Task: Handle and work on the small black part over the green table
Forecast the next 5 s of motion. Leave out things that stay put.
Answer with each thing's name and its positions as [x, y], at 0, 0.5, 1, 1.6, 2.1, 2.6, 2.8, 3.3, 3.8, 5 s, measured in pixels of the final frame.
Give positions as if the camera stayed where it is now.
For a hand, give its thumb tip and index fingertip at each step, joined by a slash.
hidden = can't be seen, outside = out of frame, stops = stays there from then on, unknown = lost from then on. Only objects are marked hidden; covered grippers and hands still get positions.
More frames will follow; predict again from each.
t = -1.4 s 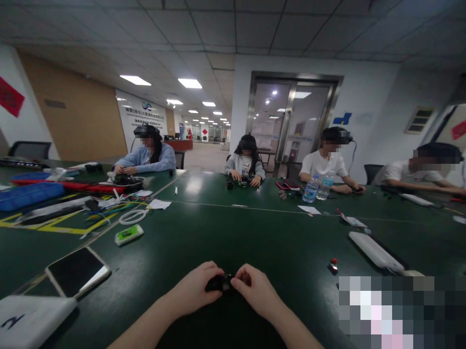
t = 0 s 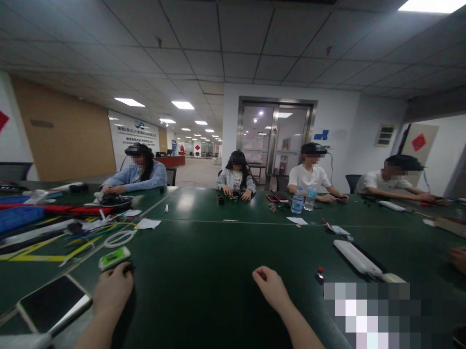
small black device: [156, 277] [186, 287] [220, 299] [221, 302] [224, 301] [223, 300] [223, 301] [220, 301] [222, 305] [134, 266]
tiny dark insert piece: hidden hidden hidden hidden [261, 266] [245, 274] [237, 278] hidden hidden hidden
right hand: [256, 275]/[252, 277] [255, 275]/[252, 277] [252, 276]/[250, 278] [231, 307]/[227, 300] [262, 261]/[262, 260] [259, 262]/[259, 261] [239, 284]/[237, 275] [230, 311]/[226, 304] [230, 313]/[225, 310] [261, 277]/[256, 276]

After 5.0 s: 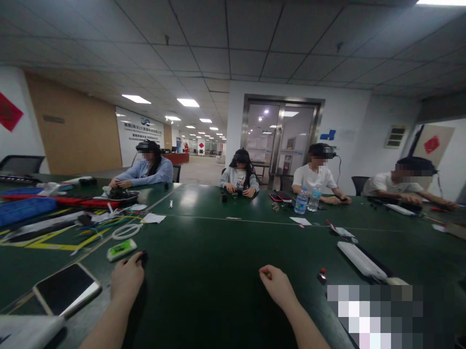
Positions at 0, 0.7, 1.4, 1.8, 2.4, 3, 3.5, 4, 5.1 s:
small black device: [140, 258] [142, 257] [176, 260] [237, 307] [230, 305] [231, 305] [231, 306] [227, 305] [175, 261]
tiny dark insert piece: hidden hidden hidden hidden [253, 271] [277, 269] hidden hidden hidden
left hand: [137, 259]/[139, 254] [139, 259]/[140, 254] [174, 264]/[179, 257] [232, 320]/[243, 309] [228, 319]/[234, 291] [228, 317]/[237, 295] [228, 317]/[237, 296] [227, 320]/[234, 299] [170, 268]/[179, 260]
right hand: [262, 275]/[258, 273] [261, 276]/[257, 275] [261, 275]/[257, 272] [251, 286]/[246, 284] [255, 279]/[254, 276] [278, 263]/[279, 264] [277, 264]/[278, 265] [239, 308]/[235, 300] [250, 295]/[247, 290]

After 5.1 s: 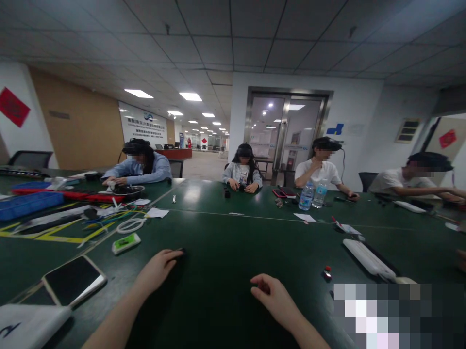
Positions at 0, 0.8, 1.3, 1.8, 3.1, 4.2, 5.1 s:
small black device: [178, 255] [141, 253] [142, 253] hidden [232, 298] stops
left hand: [174, 262]/[183, 255] [140, 254]/[140, 249] [139, 254]/[140, 249] unknown
right hand: [253, 291]/[250, 285] [265, 280]/[260, 277] [265, 283]/[260, 279] [264, 284]/[259, 279] [260, 284]/[254, 279] [274, 263]/[274, 262] [274, 263]/[274, 263]

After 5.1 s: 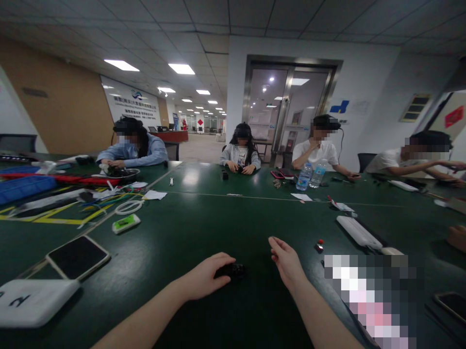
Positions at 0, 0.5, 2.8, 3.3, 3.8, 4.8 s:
small black device: [231, 270] [231, 271] hidden hidden [137, 232] [143, 232]
right hand: [270, 238]/[270, 238] [247, 257]/[247, 251] [248, 265]/[244, 261] stops

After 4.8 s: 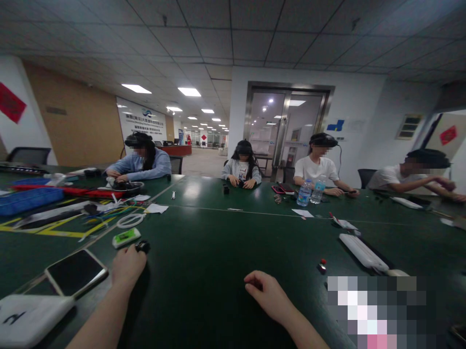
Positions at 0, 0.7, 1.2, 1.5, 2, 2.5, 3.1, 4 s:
small black device: [142, 247] [231, 294] [231, 288] [229, 292] [230, 293] [228, 293] stops
tiny dark insert piece: hidden hidden hidden hidden [278, 254] [274, 252] [268, 256] [236, 292]
left hand: [140, 251]/[138, 251] [229, 308]/[241, 289] [225, 298]/[236, 284] [233, 309]/[240, 289] [229, 307]/[236, 289] [227, 307]/[236, 291] [227, 305]/[236, 289] [226, 305]/[232, 288]
right hand: [247, 287]/[244, 283] [244, 294]/[239, 288] [242, 292]/[238, 289] [238, 301]/[235, 296] [280, 251]/[280, 251] [276, 252]/[275, 250] [269, 255]/[272, 252] [237, 299]/[231, 289]

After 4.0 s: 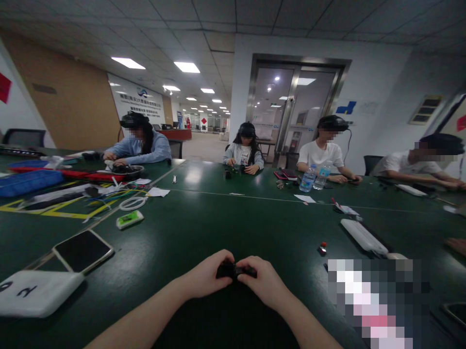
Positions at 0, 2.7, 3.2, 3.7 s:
small black device: [229, 270] hidden [151, 229] [151, 228]
right hand: [240, 277]/[234, 268] [254, 263]/[250, 260] stops

